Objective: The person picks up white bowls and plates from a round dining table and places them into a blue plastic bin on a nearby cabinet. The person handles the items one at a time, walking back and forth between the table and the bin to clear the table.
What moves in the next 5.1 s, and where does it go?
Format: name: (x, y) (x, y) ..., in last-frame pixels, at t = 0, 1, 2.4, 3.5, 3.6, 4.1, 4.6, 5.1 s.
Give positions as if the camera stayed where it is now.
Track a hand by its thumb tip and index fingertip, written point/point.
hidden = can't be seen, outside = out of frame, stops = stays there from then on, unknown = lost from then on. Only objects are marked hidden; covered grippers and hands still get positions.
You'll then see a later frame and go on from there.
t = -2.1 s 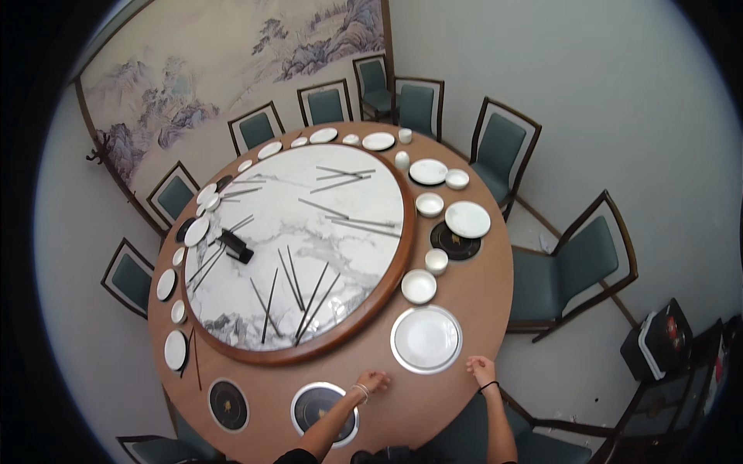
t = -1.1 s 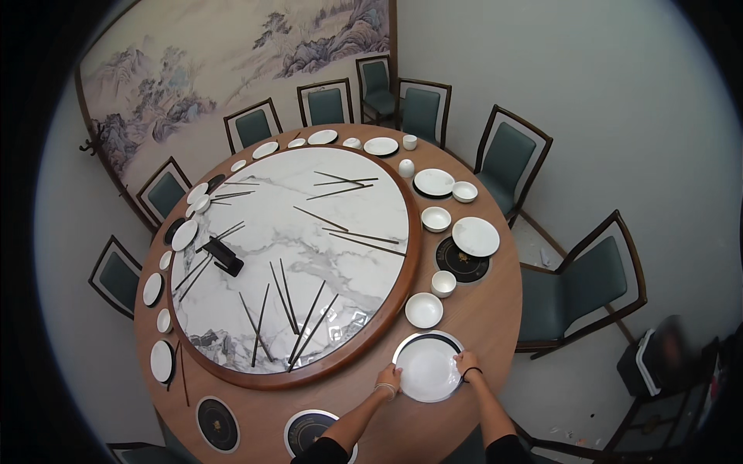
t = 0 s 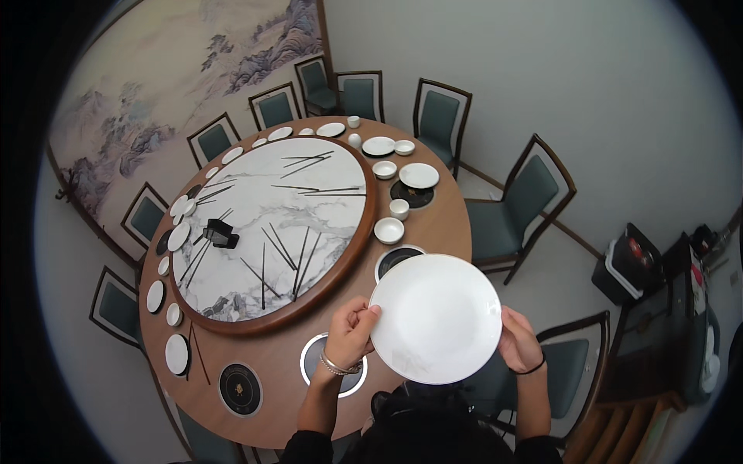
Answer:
large white plate: (435, 319) outside hidden (713, 366) (714, 360) (720, 325) (722, 319) (725, 326)
left hand: (378, 306)/(376, 320) (551, 436)/(543, 447) (679, 408)/(672, 417) (708, 345)/(703, 353) (709, 340)/(704, 348) (714, 307)/(710, 315) (717, 303)/(714, 309) (720, 311)/(718, 317)
right hand: (505, 307)/(484, 306) outside unknown

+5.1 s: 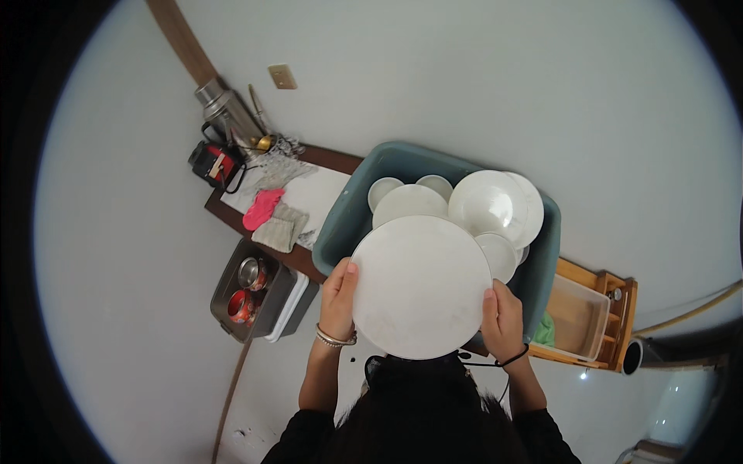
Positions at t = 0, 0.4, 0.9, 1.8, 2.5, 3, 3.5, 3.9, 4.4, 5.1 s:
large white plate: (420, 287) (449, 239) (488, 177) (489, 198) (477, 204) (478, 202) (478, 202) (478, 202) (478, 202) hidden
left hand: (352, 264)/(370, 271) (393, 226)/(406, 212) (441, 181)/(447, 157) (448, 202)/(454, 180) (441, 213)/(438, 203) (432, 216)/(431, 199) (400, 277)/(410, 265) (448, 373)/(461, 370) (512, 463)/(517, 459) outside
right hand: (488, 291)/(489, 301) (508, 255)/(509, 267) (534, 190)/(535, 192) (523, 224)/(527, 214) (520, 236)/(511, 239) (528, 239)/(519, 242) (526, 392)/(529, 383) outside/(497, 463) outside outside

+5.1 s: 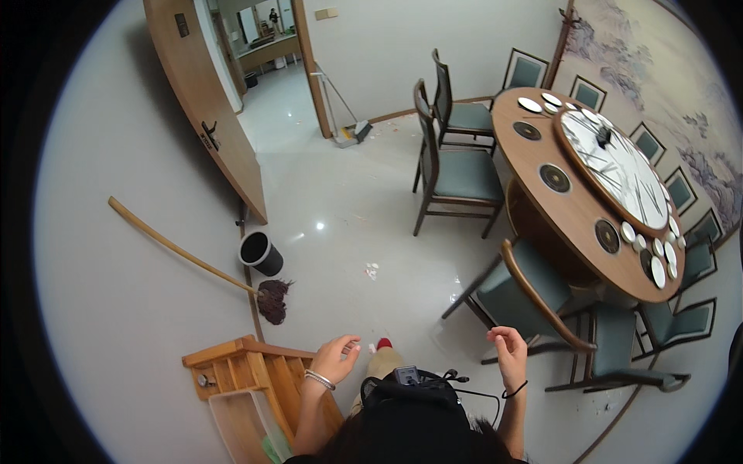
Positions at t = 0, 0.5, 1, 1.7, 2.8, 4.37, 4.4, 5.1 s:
left hand: (357, 349)/(356, 340) (306, 256)/(306, 254) (308, 181)/(308, 183) (315, 121)/(314, 123) (356, 66)/(357, 68) (458, 72)/(460, 75) stops
right hand: (498, 335)/(493, 331) (448, 235)/(444, 234) (420, 151)/(417, 151) (407, 95)/(405, 95) (425, 64)/(424, 64) (468, 71)/(470, 73) (471, 72)/(474, 74) (520, 89)/(520, 91)

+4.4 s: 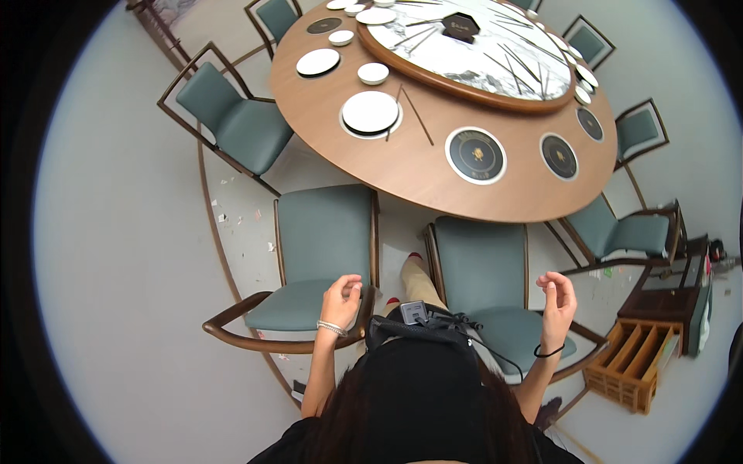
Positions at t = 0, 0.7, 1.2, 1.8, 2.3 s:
left hand: (357, 285)/(358, 279) (326, 262)/(325, 258) (345, 164)/(346, 165) (361, 139)/(361, 149) (361, 142)/(362, 147)
right hand: (552, 281)/(548, 274) (485, 140)/(479, 141) (429, 128)/(426, 131) (393, 110)/(397, 108) (394, 113)/(395, 113)

